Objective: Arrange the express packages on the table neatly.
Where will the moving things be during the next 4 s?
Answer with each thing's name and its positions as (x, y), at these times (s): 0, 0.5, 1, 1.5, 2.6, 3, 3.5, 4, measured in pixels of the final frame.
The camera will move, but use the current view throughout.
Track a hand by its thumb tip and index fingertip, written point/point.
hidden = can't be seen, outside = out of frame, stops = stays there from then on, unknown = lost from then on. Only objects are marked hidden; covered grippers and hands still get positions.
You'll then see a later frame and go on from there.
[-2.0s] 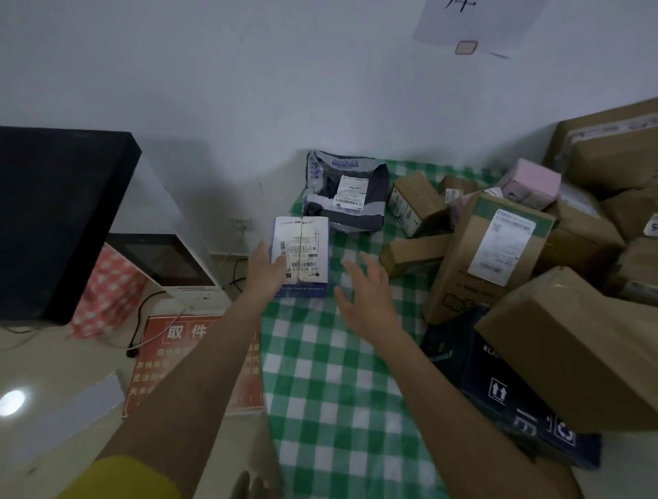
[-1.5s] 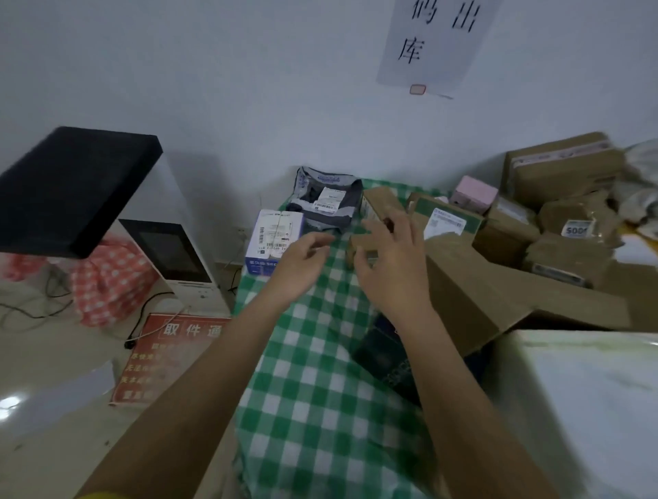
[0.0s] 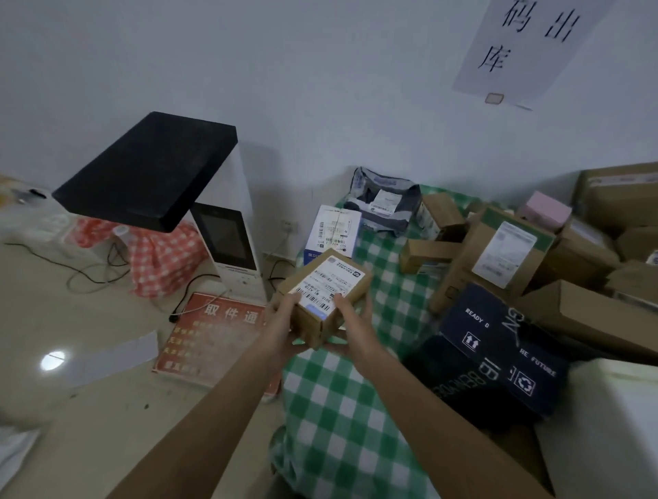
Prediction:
brown box with large white label: (324, 293) (310, 292) stops
dark navy printed box: (488, 355) (488, 355) (488, 355) (489, 365) (461, 336) (435, 350) (421, 379) (401, 401)
left hand: (305, 295)/(300, 298) (304, 292)/(297, 306) (325, 316)/(321, 287) (415, 319)/(406, 299) (415, 312)/(408, 302) (373, 354)/(383, 333) (386, 364)/(381, 364) (366, 410)/(359, 393)
right hand: (332, 295)/(357, 286) (337, 289)/(340, 272) (431, 352)/(457, 274) (433, 343)/(468, 274) (470, 333)/(503, 294) (458, 340)/(495, 295) (459, 377)/(458, 357) (432, 387)/(442, 377)

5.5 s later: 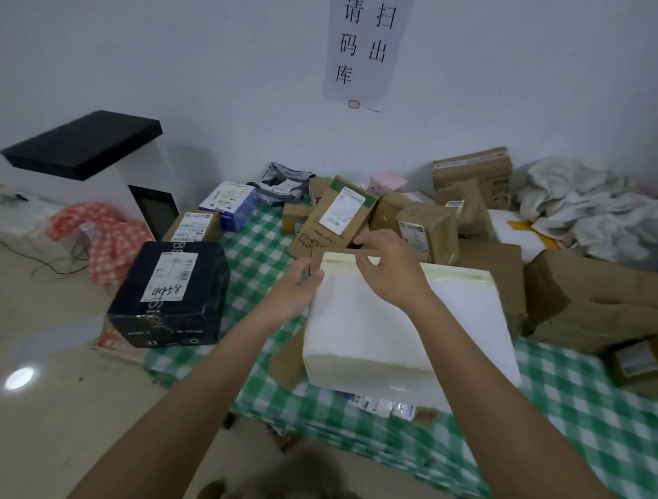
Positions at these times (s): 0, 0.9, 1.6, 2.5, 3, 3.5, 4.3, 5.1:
white foam box with pink label: (406, 329) (385, 328) (380, 281) (366, 253) (350, 264) (344, 278) (340, 238) (300, 202)
left hand: (324, 267)/(321, 257) (333, 269)/(315, 275) (320, 220)/(302, 231) (287, 176)/(277, 201) (276, 223)/(271, 223) (257, 269)/(268, 264) (248, 212)/(244, 207) (198, 142)/(186, 142)
right hand: (359, 254)/(351, 240) (439, 258)/(449, 251) (452, 211)/(448, 211) (459, 188)/(460, 205) (438, 229)/(442, 216) (434, 254)/(443, 244) (424, 224)/(437, 212) (394, 191)/(379, 203)

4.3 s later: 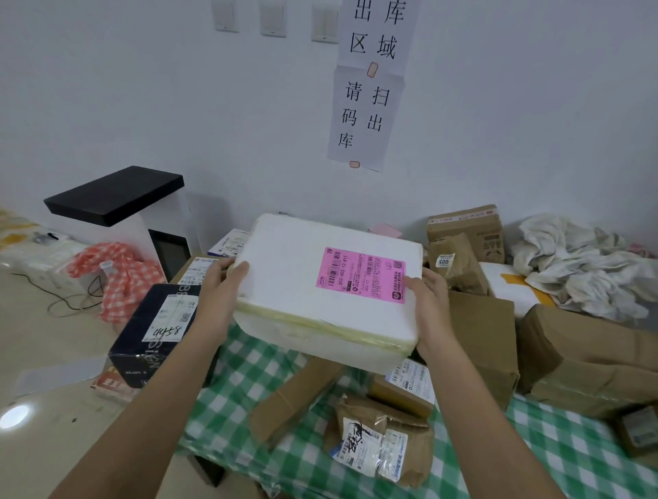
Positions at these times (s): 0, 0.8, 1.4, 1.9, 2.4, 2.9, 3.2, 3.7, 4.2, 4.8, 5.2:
dark navy printed box: (162, 331) (162, 331) (162, 331) (162, 331) (162, 331) (170, 333) (170, 330) (158, 328) (145, 323) stops
white foam box with pink label: (329, 288) (295, 256) (262, 280) (263, 310) (266, 325) (273, 332) (261, 347) (260, 351) (254, 359) (247, 361) (237, 373)
left hand: (242, 263)/(240, 258) (204, 205)/(194, 205) (217, 226)/(216, 216) (208, 278)/(205, 272) (197, 281)/(207, 278) (162, 301)/(126, 298) (156, 298)/(139, 288) (194, 291)/(196, 287) (211, 295)/(206, 295) (219, 291)/(223, 265) (247, 275)/(250, 265)
right hand: (400, 279)/(411, 269) (372, 249)/(363, 257) (294, 296)/(293, 293) (280, 288)/(283, 293) (260, 293)/(268, 296) (252, 301)/(267, 310) (239, 307)/(257, 316) (240, 304)/(266, 303) (255, 310)/(271, 316) (252, 302)/(266, 285) (282, 283)/(282, 278)

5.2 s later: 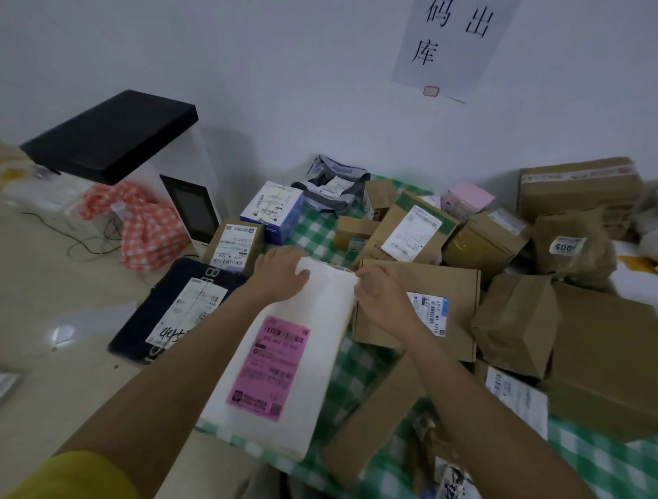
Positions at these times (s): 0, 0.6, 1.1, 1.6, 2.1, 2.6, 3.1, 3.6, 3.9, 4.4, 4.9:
white foam box with pink label: (283, 355) (304, 353) stops
small brown carton with barcode label: (379, 199) (379, 199) (379, 199) (379, 193) (378, 172) (382, 150) (385, 180) (399, 177) (397, 179) (384, 176) (382, 180)
left hand: (307, 270)/(307, 252) (346, 221)/(348, 220) (348, 212)/(342, 210) (337, 190)/(339, 188) (337, 188)/(338, 186) (370, 138)/(373, 152) (387, 166)/(377, 176) (400, 180)/(382, 171) (404, 186)/(384, 173) (394, 176)/(375, 162) (325, 178)/(311, 164)
right hand: (357, 285)/(354, 275) (397, 229)/(391, 223) (368, 205)/(363, 203) (363, 200)/(375, 192) (367, 185)/(393, 157) (378, 140)/(388, 151) (419, 144)/(421, 156) (416, 166)/(413, 174) (420, 167)/(417, 175) (408, 167)/(407, 171) (353, 159)/(346, 162)

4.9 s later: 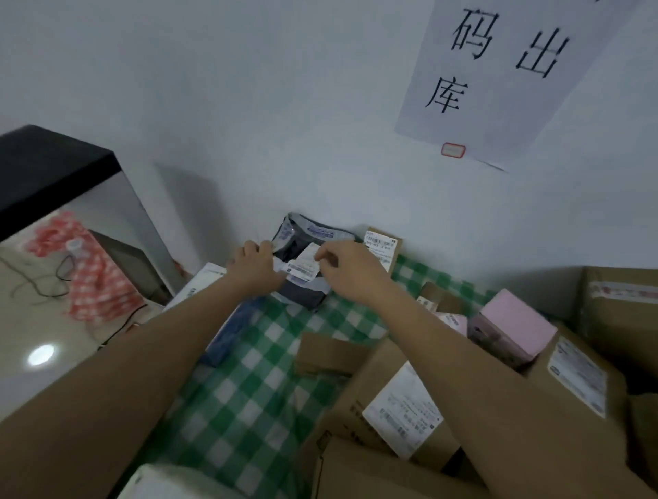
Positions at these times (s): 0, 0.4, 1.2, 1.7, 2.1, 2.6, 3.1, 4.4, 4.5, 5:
brown box with large white label: (135, 383) (135, 383) (140, 398) (140, 400) (136, 402) (132, 396) stops
narrow taped brown box: (332, 355) (332, 355) (332, 355) (332, 355) (332, 355) (320, 371) (314, 321) (391, 257) (406, 255) (420, 275)
left hand: (285, 271)/(268, 244) (195, 286)/(170, 291) (146, 354)/(131, 342) (131, 381)/(131, 362) (128, 371)/(122, 341) (226, 339)/(232, 320) (266, 321)/(265, 304) (375, 242)/(374, 244) (378, 237)/(380, 243) (370, 268)/(371, 248)
right hand: (323, 257)/(314, 257) (228, 301)/(246, 281) (173, 331)/(174, 301) (165, 369)/(165, 350) (163, 375)/(159, 347) (262, 373)/(273, 313) (297, 330)/(306, 287) (400, 251)/(397, 251) (416, 243)/(417, 247) (426, 258)/(441, 261)

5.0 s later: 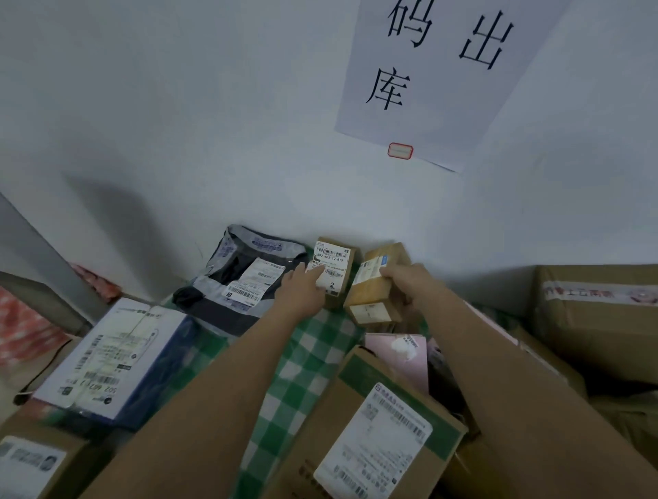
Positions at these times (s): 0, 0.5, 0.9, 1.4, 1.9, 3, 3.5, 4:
brown box with green stripe: (365, 437) (365, 437) (365, 437) (367, 447) (310, 418) (175, 461) (183, 461) (168, 460)
left hand: (320, 286)/(320, 262) (322, 289)/(325, 267) (362, 312)/(354, 310) (378, 410)/(361, 390) (301, 336)/(292, 306) (102, 384)/(121, 385) (131, 398)/(142, 381) (129, 412)/(133, 393)
right hand: (380, 270)/(397, 271) (379, 274)/(390, 258) (367, 303)/(367, 281) (382, 369)/(379, 357) (361, 332)/(386, 288) (214, 403)/(244, 401) (228, 400)/(238, 410) (220, 430)/(226, 409)

